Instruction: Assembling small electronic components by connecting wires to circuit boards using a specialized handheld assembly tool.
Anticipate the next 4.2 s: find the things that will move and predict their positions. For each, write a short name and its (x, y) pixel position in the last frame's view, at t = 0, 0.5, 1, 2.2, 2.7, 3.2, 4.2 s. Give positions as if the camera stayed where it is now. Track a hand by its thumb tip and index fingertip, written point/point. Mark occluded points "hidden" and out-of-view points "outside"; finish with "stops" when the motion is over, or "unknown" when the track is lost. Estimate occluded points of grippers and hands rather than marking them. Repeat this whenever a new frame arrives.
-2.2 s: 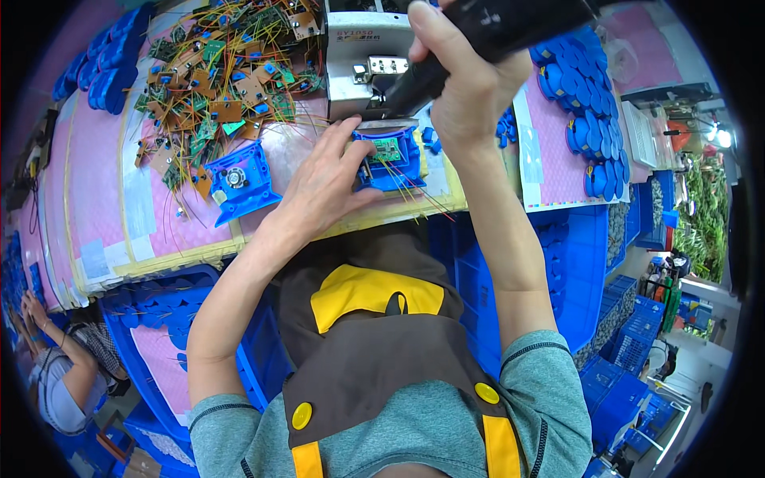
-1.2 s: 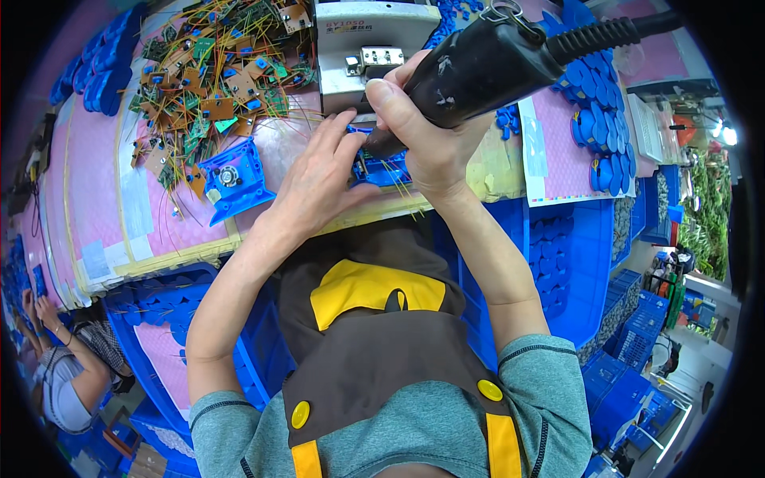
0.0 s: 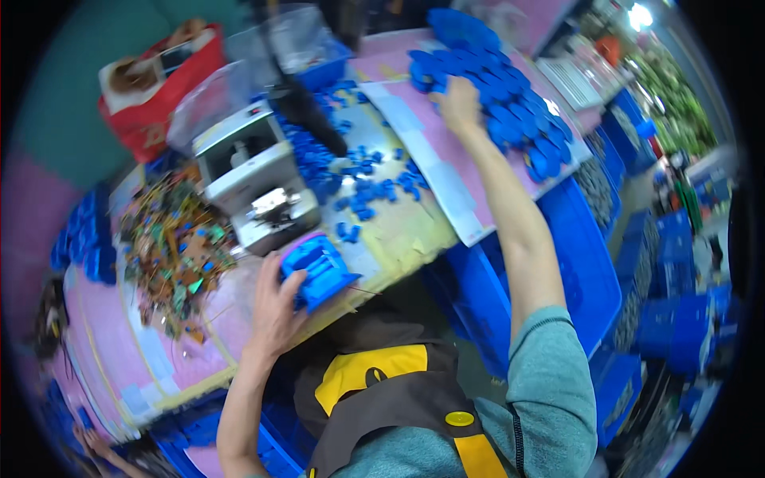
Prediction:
blue casing half with circuit board: (323, 281) (129, 334) (103, 363) stops
blue casing half with speaker: (314, 265) (118, 331) (99, 359) stops
blue casing half with speaker: (430, 74) (465, 101) (271, 322) (212, 321) stops
blue casing half with window: (435, 72) (462, 95) (275, 307) (173, 325) (305, 281) (319, 268) (319, 269)
left hand: (313, 302)/(308, 271) (144, 349)/(120, 346) (136, 333)/(106, 322) (196, 346)/(135, 303) (319, 306)/(287, 279) (327, 293)/(285, 249) (266, 288)/(249, 265)
right hand: (439, 94)/(455, 79) (470, 89)/(474, 70) (294, 321)/(290, 275) (267, 300)/(250, 268) (374, 144)/(381, 143) (334, 222)/(334, 213) (326, 256)/(326, 252)

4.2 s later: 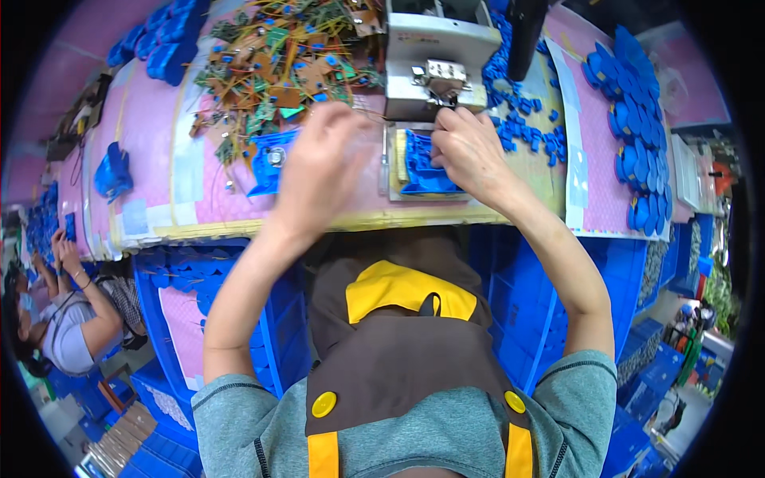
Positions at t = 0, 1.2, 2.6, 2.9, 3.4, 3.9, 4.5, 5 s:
black electric screwdriver: (526, 29) (526, 29) (526, 29) (526, 29) (526, 29) (526, 29) (526, 29) (520, 48)
blue casing half with window: (426, 165) (419, 181) (419, 181) (419, 181) (419, 181) (419, 167) (415, 163) (437, 164)
green circuit board with wires: hidden (383, 130) (431, 153) (430, 155) (441, 134) (423, 161) (428, 156) (432, 153)
left hand: (367, 154)/(365, 120) (365, 174)/(375, 155) (412, 167)/(417, 154) (414, 169)/(417, 158) (437, 162)/(435, 126) (419, 189)/(415, 124) (415, 188)/(415, 125) (416, 193)/(429, 159)
right hand: (437, 156)/(441, 152) (399, 116)/(392, 122) (443, 189)/(443, 162) (440, 187)/(440, 166) (446, 103)/(447, 103) (426, 160)/(428, 158) (412, 167)/(428, 159) (512, 26)/(535, 2)

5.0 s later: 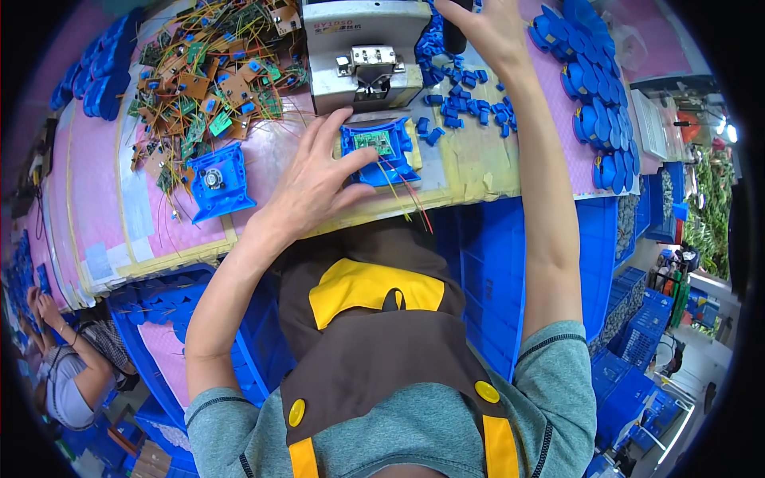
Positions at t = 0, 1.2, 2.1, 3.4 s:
black electric screwdriver: (455, 19) (456, 21) (484, 73) (463, 60)
left hand: (362, 187)/(370, 150) (358, 185)/(358, 142) (359, 187)/(360, 144) (361, 185)/(357, 138)
right hand: outside outside (389, 84)/(404, 72) (366, 76)/(383, 46)

